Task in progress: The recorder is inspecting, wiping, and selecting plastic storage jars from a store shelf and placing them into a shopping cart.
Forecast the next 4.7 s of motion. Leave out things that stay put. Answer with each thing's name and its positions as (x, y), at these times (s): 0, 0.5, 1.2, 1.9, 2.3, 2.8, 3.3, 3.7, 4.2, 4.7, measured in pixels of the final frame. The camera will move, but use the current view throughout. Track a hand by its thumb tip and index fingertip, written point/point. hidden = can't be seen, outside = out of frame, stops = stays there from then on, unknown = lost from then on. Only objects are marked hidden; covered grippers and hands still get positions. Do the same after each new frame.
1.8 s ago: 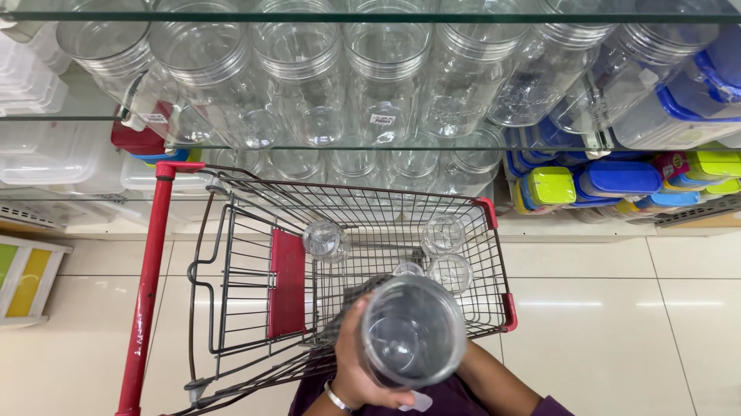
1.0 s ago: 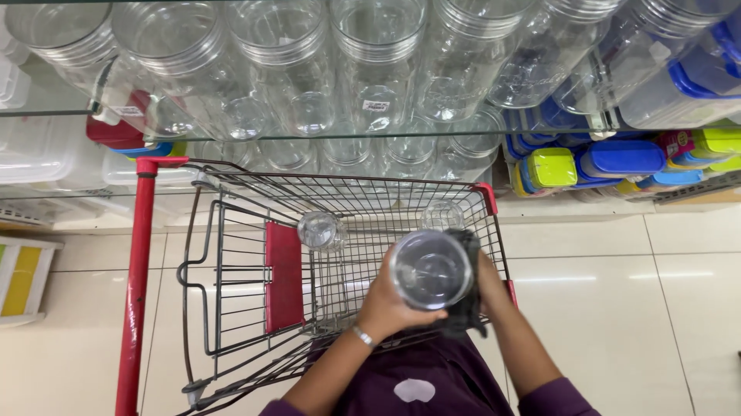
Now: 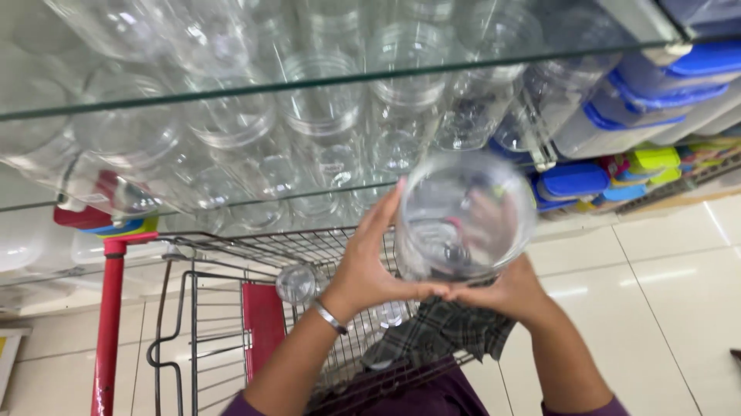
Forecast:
large clear plastic jar: (460, 222) outside outside outside outside outside outside stops
clear plastic jar with white label: (391, 313) (391, 313) hidden hidden hidden hidden hidden hidden (373, 311) (369, 303)
left hand: (437, 294)/(398, 182) (433, 35)/outside (398, 19)/outside outside outside outside (395, 6)/(368, 17) (401, 190)/(402, 174) (367, 333)/(353, 326) (373, 341)/(359, 313)
right hand: (447, 296)/(502, 187) (424, 53)/outside (428, 30)/outside (432, 19)/outside (428, 15)/outside (427, 11)/outside (439, 14)/outside (436, 196)/(438, 176) (391, 320)/(391, 306) (382, 309)/(389, 300)

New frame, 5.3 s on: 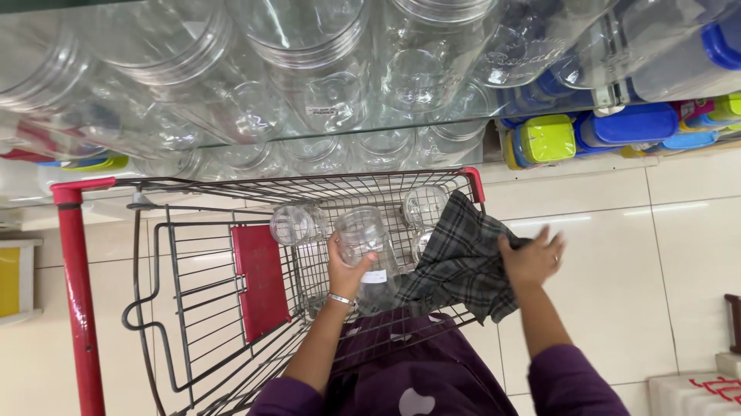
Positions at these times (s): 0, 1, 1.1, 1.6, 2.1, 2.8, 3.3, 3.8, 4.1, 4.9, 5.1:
clear plastic jar with white label: (366, 254) (409, 292) (412, 295) (426, 307) (423, 314) (429, 323) (429, 338) (421, 340) (429, 331) (402, 312) (430, 328)
dark plaid cloth: (465, 263) (429, 294) (437, 294) (452, 295) (458, 301) (472, 304) (463, 312) (425, 287) (454, 307) (451, 355) (396, 274)
left hand: (378, 257)/(344, 229) (412, 290)/(391, 257) (414, 292)/(381, 254) (415, 315)/(385, 258) (392, 305)/(391, 262) (418, 321)/(404, 264) (434, 336)/(406, 278) (389, 293)/(437, 305) (411, 299)/(413, 285) (425, 366)/(372, 283) (450, 393)/(400, 312)
right hand: (502, 238)/(550, 228) (451, 256)/(417, 252) (450, 277)/(434, 243) (467, 267)/(429, 252) (472, 280)/(425, 271) (479, 277)/(483, 237) (427, 283)/(437, 280) (441, 300)/(439, 300) (445, 282)/(452, 292) (440, 270)/(404, 276) (421, 272)/(406, 280)

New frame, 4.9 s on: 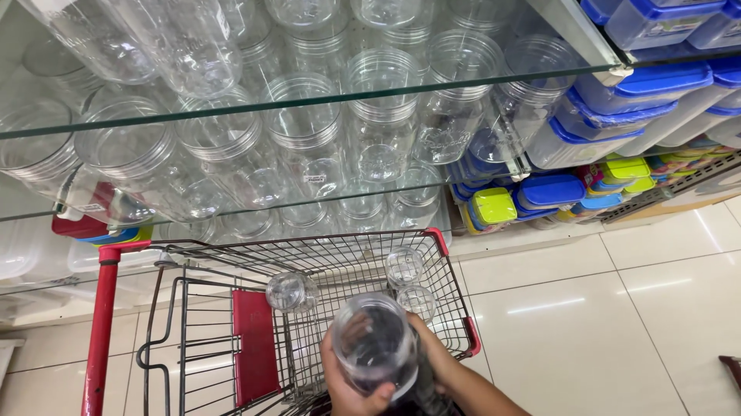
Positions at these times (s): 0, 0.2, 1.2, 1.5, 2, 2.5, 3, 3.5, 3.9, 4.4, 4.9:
clear plastic jar with white label: (376, 347) (406, 365) (379, 313) (387, 303) (345, 62) outside (311, 1) hidden hidden hidden hidden
clear plastic jar with white label: (355, 360) (355, 360) (355, 360) (355, 360) (355, 360) (355, 360) (355, 360) (355, 360) (365, 365) (342, 333) (357, 355)
dark plaid cloth: (426, 387) (374, 324) (439, 307) (433, 314) (433, 314) (433, 314) (433, 314) (433, 314) (433, 314) (434, 300) (406, 337)
left hand: (394, 381)/(346, 318) (422, 412)/(369, 335) (389, 321)/(357, 286) (391, 313)/(371, 279) (348, 118)/(285, 46) (289, 34)/outside (289, 92)/(244, 46) (364, 333)/(353, 311) (374, 400)/(363, 374) (367, 351)/(340, 316) (348, 320)/(356, 309)
right hand: (410, 312)/(380, 323) (397, 322)/(386, 333) (467, 284)/(459, 284) (414, 314)/(415, 278) (336, 152)/(413, 48) (301, 71)/outside (317, 81)/(392, 3) (377, 318)/(374, 303) (381, 384)/(384, 356) (415, 311)/(426, 290) (426, 382)/(439, 391)

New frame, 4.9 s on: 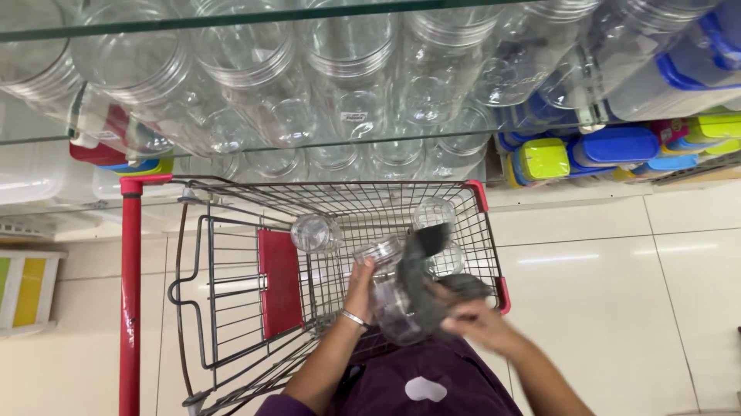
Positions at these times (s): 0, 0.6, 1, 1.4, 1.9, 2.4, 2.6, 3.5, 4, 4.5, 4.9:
clear plastic jar with white label: (394, 291) (424, 335) (432, 343) (441, 343) (436, 339) (429, 332) (423, 338) (389, 303) (454, 341) (430, 303) (427, 275)
dark plaid cloth: (434, 281) (422, 274) (444, 280) (451, 287) (442, 284) (440, 287) (431, 284) (410, 286) (399, 294) (475, 271) (490, 280)
left hand: (372, 258)/(378, 249) (395, 279)/(404, 274) (423, 323)/(419, 283) (424, 324)/(398, 278) (420, 310)/(405, 286) (404, 298)/(395, 280) (402, 307)/(414, 287) (363, 285)/(359, 263) (449, 382)/(422, 310) (436, 341)/(396, 272) (433, 293)/(395, 244)
right hand: (444, 325)/(455, 335) (431, 252)/(410, 257) (457, 272)/(440, 262) (440, 289)/(438, 278) (439, 284)/(436, 269) (418, 278)/(419, 265) (419, 281)/(414, 271) (393, 303)/(405, 256) (419, 291)/(404, 275) (500, 246)/(509, 244) (433, 306)/(446, 246)

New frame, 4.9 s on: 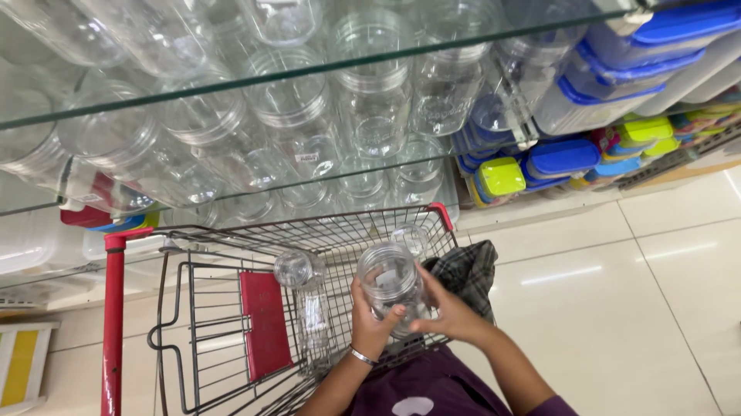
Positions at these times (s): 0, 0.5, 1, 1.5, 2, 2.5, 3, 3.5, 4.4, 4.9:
clear plastic jar with white label: (393, 289) (450, 56) outside (380, 37) stops
wide clear plastic jar: (298, 270) (298, 270) (298, 270) (298, 270) (298, 270) (305, 283) (326, 279) (337, 323) (372, 377) (325, 393)
dark plaid cloth: (465, 275) (465, 275) (465, 275) (465, 275) (465, 275) (465, 275) (465, 275) (445, 295) (373, 309) (346, 383)
left hand: (404, 306)/(368, 266) (414, 135)/(358, 47) (397, 33)/outside (381, 144)/(373, 97) (304, 312)/(287, 296) (326, 313)/(300, 297) (344, 307)/(314, 278) (331, 322)/(342, 296) (335, 343)/(340, 295) (320, 318)/(319, 301)
right hand: (410, 320)/(417, 262) (406, 146)/(486, 41) (406, 38)/outside (413, 98)/(470, 34) (336, 298)/(335, 281) (324, 282)/(338, 275) (353, 273)/(358, 288) (431, 292)/(438, 279) (397, 332)/(382, 322) (360, 408)/(354, 330)

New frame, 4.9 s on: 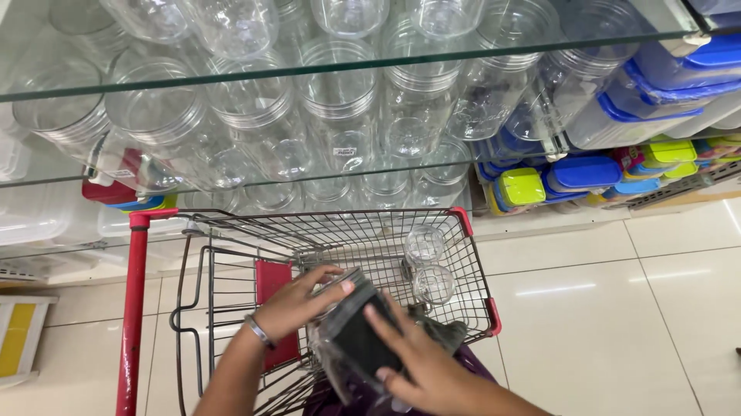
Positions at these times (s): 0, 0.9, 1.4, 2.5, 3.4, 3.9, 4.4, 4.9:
wide clear plastic jar: (365, 341) (354, 359) (390, 367) (406, 370) (418, 299) (511, 197) outside outside
dark plaid cloth: (382, 335) (363, 354) (408, 329) (428, 337) (461, 285) (474, 303) hidden hidden
left hand: (346, 285)/(341, 273) (341, 298)/(337, 279) (358, 390)/(377, 321) outside/(427, 385) (422, 327)/(417, 271) (532, 234)/(500, 119) outside (537, 11)/outside
right hand: (382, 368)/(379, 298) (365, 376)/(368, 304) (394, 302)/(383, 316) (436, 306)/(402, 321) (485, 270)/(504, 253) (479, 265)/(536, 170) (583, 20)/outside outside

